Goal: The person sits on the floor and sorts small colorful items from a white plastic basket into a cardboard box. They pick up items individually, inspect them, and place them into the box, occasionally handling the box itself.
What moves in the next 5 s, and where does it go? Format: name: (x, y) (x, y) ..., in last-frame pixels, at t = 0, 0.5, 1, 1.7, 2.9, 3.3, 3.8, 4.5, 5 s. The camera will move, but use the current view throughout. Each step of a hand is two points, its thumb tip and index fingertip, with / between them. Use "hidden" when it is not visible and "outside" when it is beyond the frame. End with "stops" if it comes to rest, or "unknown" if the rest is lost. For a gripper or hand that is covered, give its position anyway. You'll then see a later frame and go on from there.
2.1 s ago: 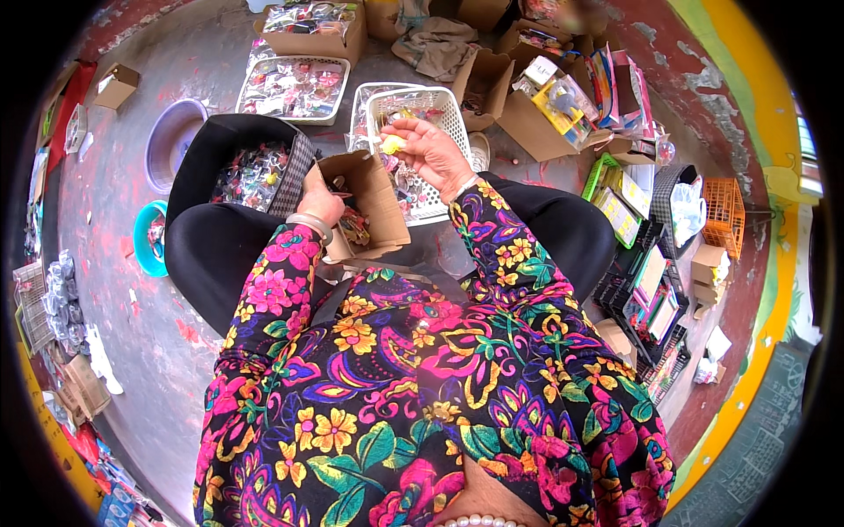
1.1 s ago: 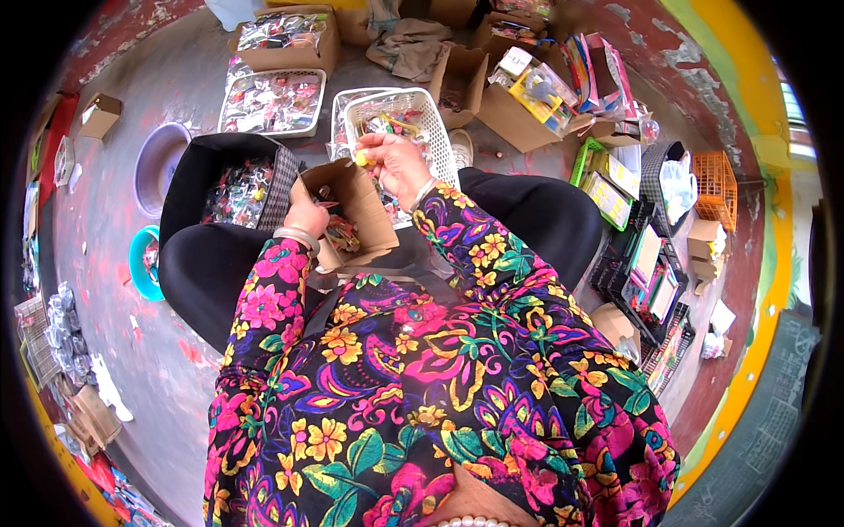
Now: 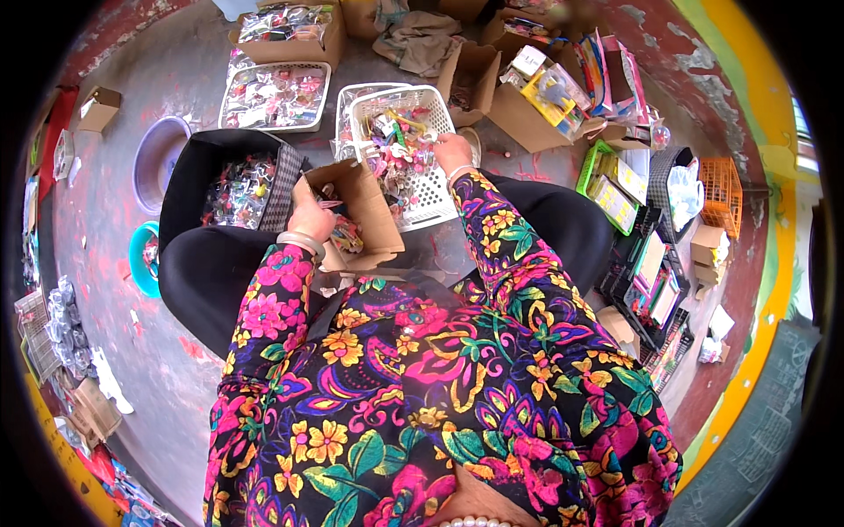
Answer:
small green trinket: hidden hidden hidden (423, 153) (405, 176) (402, 162) (389, 171) hidden hidden
right hand: (434, 146)/(435, 138) (431, 154)/(430, 142) (427, 176)/(430, 164) (430, 153)/(426, 144) (401, 148)/(389, 152) (408, 156)/(398, 139) (392, 160)/(387, 149) (432, 121)/(415, 134) (436, 122)/(403, 126)

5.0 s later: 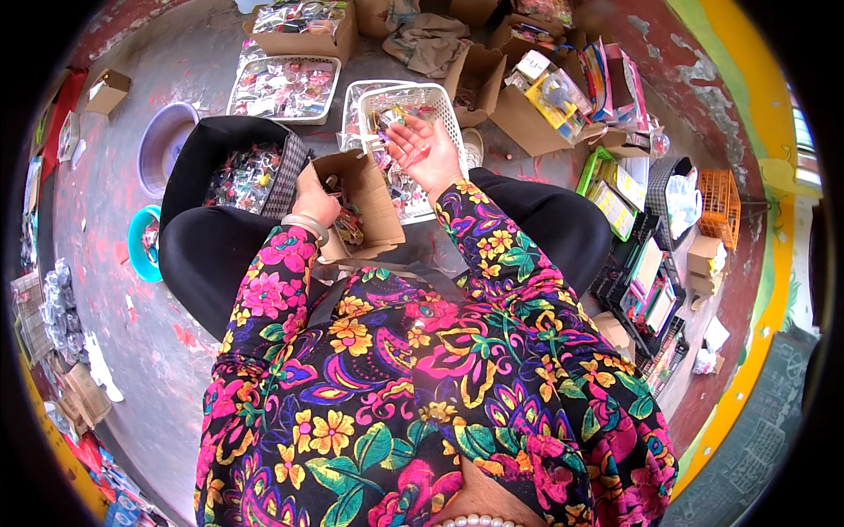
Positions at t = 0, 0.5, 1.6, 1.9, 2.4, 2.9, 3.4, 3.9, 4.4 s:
right hand: (437, 119)/(404, 121) (437, 123)/(433, 120) (426, 162)/(423, 156) (422, 147)/(418, 142) (410, 146)/(405, 142) (432, 171)/(425, 146) (426, 172)/(423, 161) (429, 166)/(428, 139) (426, 166)/(423, 156)

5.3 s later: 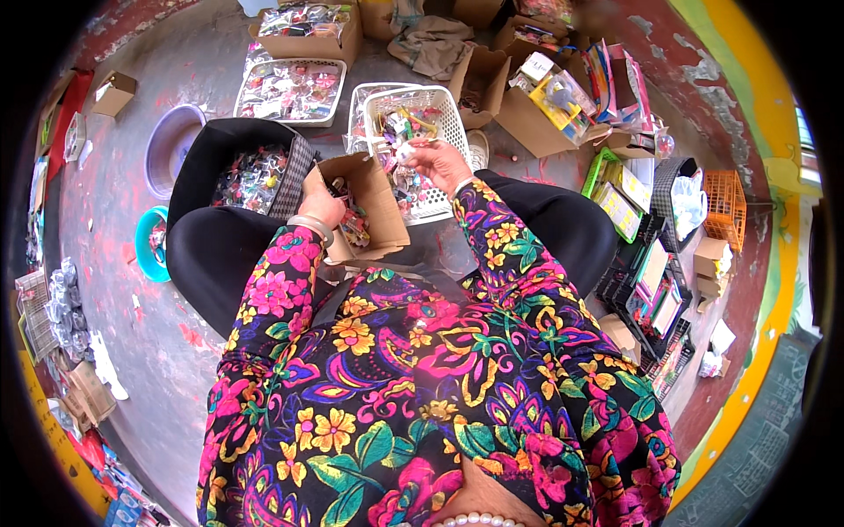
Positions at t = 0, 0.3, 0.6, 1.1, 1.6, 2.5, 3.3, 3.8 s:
small red and white trinket: (405, 154) (375, 177) (457, 121) hidden hidden hidden hidden hidden
left hand: (335, 199)/(320, 190) (335, 198)/(315, 177) (332, 199)/(313, 171) (331, 201)/(316, 174) (334, 206)/(313, 191) (335, 217)/(311, 192) stops
right hand: (416, 149)/(413, 144) (374, 181)/(371, 179) (438, 125)/(438, 128) (382, 170)/(380, 164) (434, 174)/(436, 160) (411, 164)/(428, 154) (432, 171)/(435, 168) (415, 171)/(424, 161)

